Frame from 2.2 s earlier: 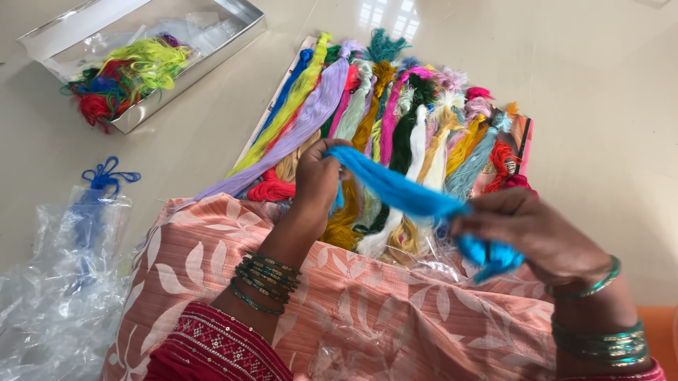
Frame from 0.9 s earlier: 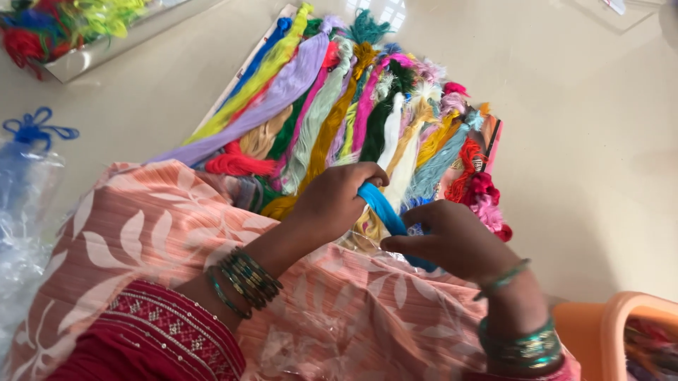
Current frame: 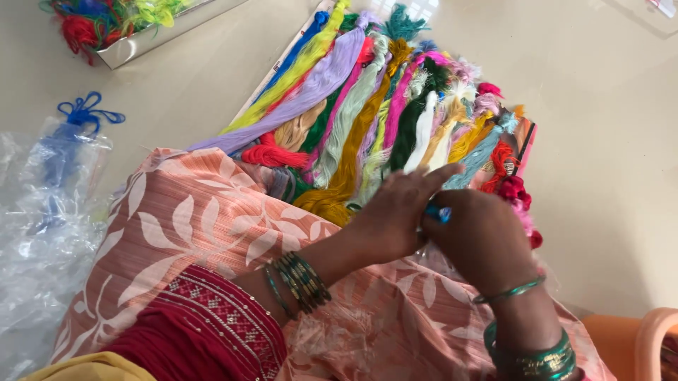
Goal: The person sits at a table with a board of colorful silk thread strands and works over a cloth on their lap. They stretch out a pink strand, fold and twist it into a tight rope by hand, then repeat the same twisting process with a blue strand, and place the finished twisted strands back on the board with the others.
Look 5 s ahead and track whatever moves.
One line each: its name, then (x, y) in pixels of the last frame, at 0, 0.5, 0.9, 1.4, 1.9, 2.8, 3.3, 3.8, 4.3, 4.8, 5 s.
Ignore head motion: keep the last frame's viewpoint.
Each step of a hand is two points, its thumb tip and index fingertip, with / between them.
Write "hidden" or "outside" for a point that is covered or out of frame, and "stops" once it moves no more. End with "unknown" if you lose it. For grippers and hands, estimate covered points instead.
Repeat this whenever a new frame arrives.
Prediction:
turquoise silk thread skein: (438, 214) (476, 193) (473, 195) (472, 193) (491, 189) (472, 179) (465, 140) (484, 128) (455, 179) (480, 170) (485, 173)
left hand: (427, 233)/(462, 162) (401, 212)/(410, 210) (393, 202)/(397, 162) (422, 218)/(426, 223) (387, 173)/(390, 170) (398, 118)/(419, 116) (422, 161)/(430, 155) (438, 195)/(428, 113) (448, 169)/(449, 155) (433, 177)/(434, 170) (441, 231)/(457, 147)
right hand: (429, 213)/(438, 203) (512, 200)/(514, 188) (519, 192)/(529, 188) (495, 197)/(501, 184) (536, 199)/(542, 197) (477, 174)/(489, 160) (490, 145)/(509, 136) (527, 111)/(562, 100) (433, 178)/(459, 169) (487, 168)/(493, 151) (464, 153)/(474, 140)

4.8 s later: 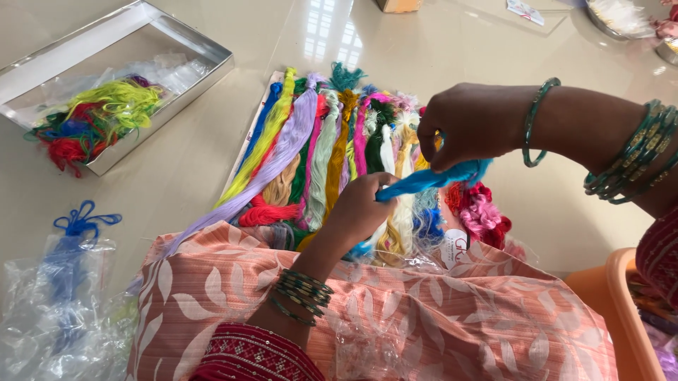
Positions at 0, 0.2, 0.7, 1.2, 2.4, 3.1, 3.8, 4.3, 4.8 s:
turquoise silk thread skein: (429, 178) (432, 181) (405, 170) (413, 164) (405, 162) (502, 57) (465, 103) (450, 116) (480, 97)
left hand: (394, 192)/(394, 185) (412, 235)/(406, 163) (413, 190)/(422, 183) (391, 178)/(393, 176) (419, 200)/(391, 130) (371, 170)/(378, 174) (400, 205)/(375, 151) (414, 186)/(413, 189) (400, 179)/(391, 192)
right hand: (432, 176)/(434, 161) (411, 169)/(416, 157) (377, 152)/(383, 145) (424, 180)/(434, 170) (420, 159)/(444, 148) (549, 47)/(552, 32) (501, 89)/(517, 70) (487, 113)/(500, 99) (539, 85)/(549, 64)

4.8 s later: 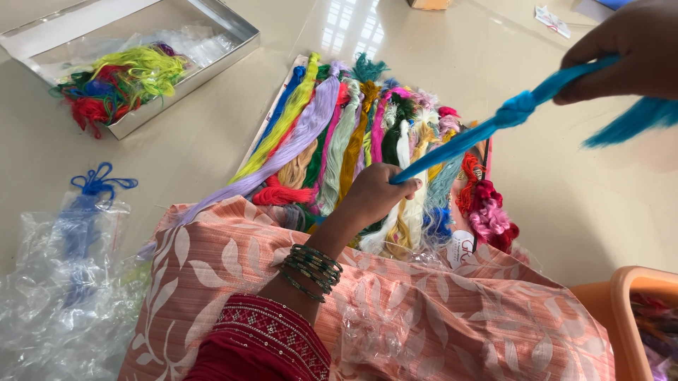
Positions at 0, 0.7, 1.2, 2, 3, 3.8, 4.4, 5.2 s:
turquoise silk thread skein: (509, 113) (546, 115) (514, 158) (494, 173) (495, 174) (514, 148) (467, 175) (538, 132)
left hand: (419, 185)/(407, 197) (409, 190)/(400, 198) (428, 214)/(414, 162) (441, 204)/(439, 218) (432, 204)/(426, 222) (426, 200)/(412, 219) (434, 205)/(419, 155) (427, 212)/(426, 225)
right hand: (568, 108)/(580, 89) (607, 106)/(610, 94) (545, 157)/(556, 149) (536, 176)/(544, 169) (534, 180)/(542, 175) (563, 150)/(563, 145) (492, 174)/(510, 176) (587, 135)/(586, 127)

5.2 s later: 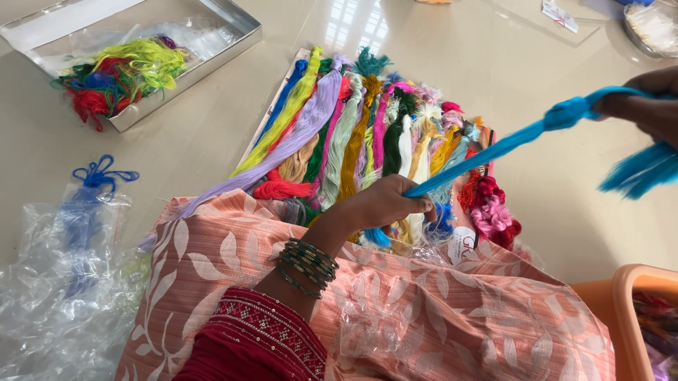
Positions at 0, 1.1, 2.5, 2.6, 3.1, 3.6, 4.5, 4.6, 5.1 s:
turquoise silk thread skein: (546, 123) (484, 181) (498, 192) (496, 168) (414, 178) (402, 177) (402, 188) stops
left hand: (430, 204)/(430, 217) (361, 118)/(378, 123) (434, 200)/(444, 234) (430, 200)/(446, 243) (397, 133)/(437, 170) (398, 144)/(424, 164) (417, 174)/(420, 191) (414, 177)/(415, 189) (400, 180)/(392, 173)
right hand: (597, 125)/(595, 118) (545, 205)/(537, 212) (538, 216)/(524, 217) (565, 170)/(551, 175) (442, 163)/(427, 159) (412, 190)/(402, 172) (415, 183)/(400, 186) (415, 182)/(399, 185) (425, 176)/(409, 175)

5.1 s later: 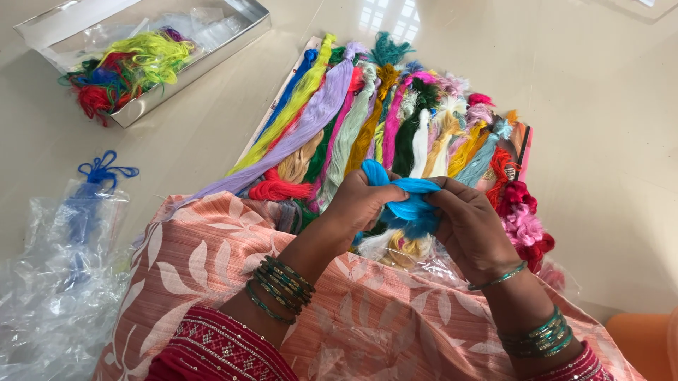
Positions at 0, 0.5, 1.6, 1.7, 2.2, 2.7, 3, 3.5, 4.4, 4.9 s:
turquoise silk thread skein: (408, 199) (407, 200) (391, 199) (392, 198) (395, 196) (393, 198) stops
left hand: (404, 193)/(397, 183) (401, 192)/(398, 190) (395, 175)/(395, 192) (397, 177)/(393, 193) (394, 169)/(391, 191) (398, 172)/(394, 192) (400, 174)/(383, 195) (401, 174)/(393, 195) (399, 175)/(384, 197) (401, 174)/(390, 198)
right hand: (434, 190)/(416, 187) (435, 192)/(423, 180) (404, 209)/(399, 171) (405, 206)/(398, 172) (443, 172)/(426, 166) (409, 195)/(413, 166) (404, 198)/(404, 178) (406, 204)/(406, 182) (403, 220)/(401, 193) (408, 214)/(409, 186)

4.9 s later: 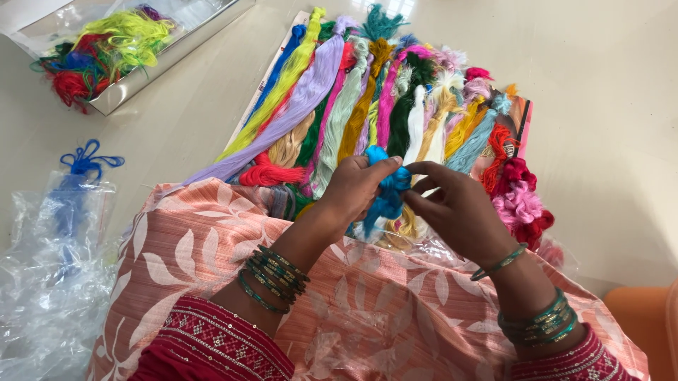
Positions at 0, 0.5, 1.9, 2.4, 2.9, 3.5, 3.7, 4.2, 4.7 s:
turquoise silk thread skein: (389, 188) (388, 187) (391, 190) (397, 192) (403, 181) (414, 171) (418, 169) (421, 166) (413, 172)
left hand: (396, 159)/(385, 184) (396, 160)/(384, 183) (401, 162)/(392, 183) (402, 164)/(373, 190) (396, 163)/(374, 184) (386, 164)/(384, 174) (389, 162)/(385, 175) (391, 161)/(386, 179) (412, 183)/(409, 164)
right hand: (403, 199)/(403, 171) (407, 194)/(407, 175) (392, 224)/(394, 207) (398, 219)/(420, 131) (393, 220)/(382, 175) (439, 182)/(432, 158) (448, 173)/(439, 152) (454, 165)/(444, 147) (428, 185)/(421, 152)

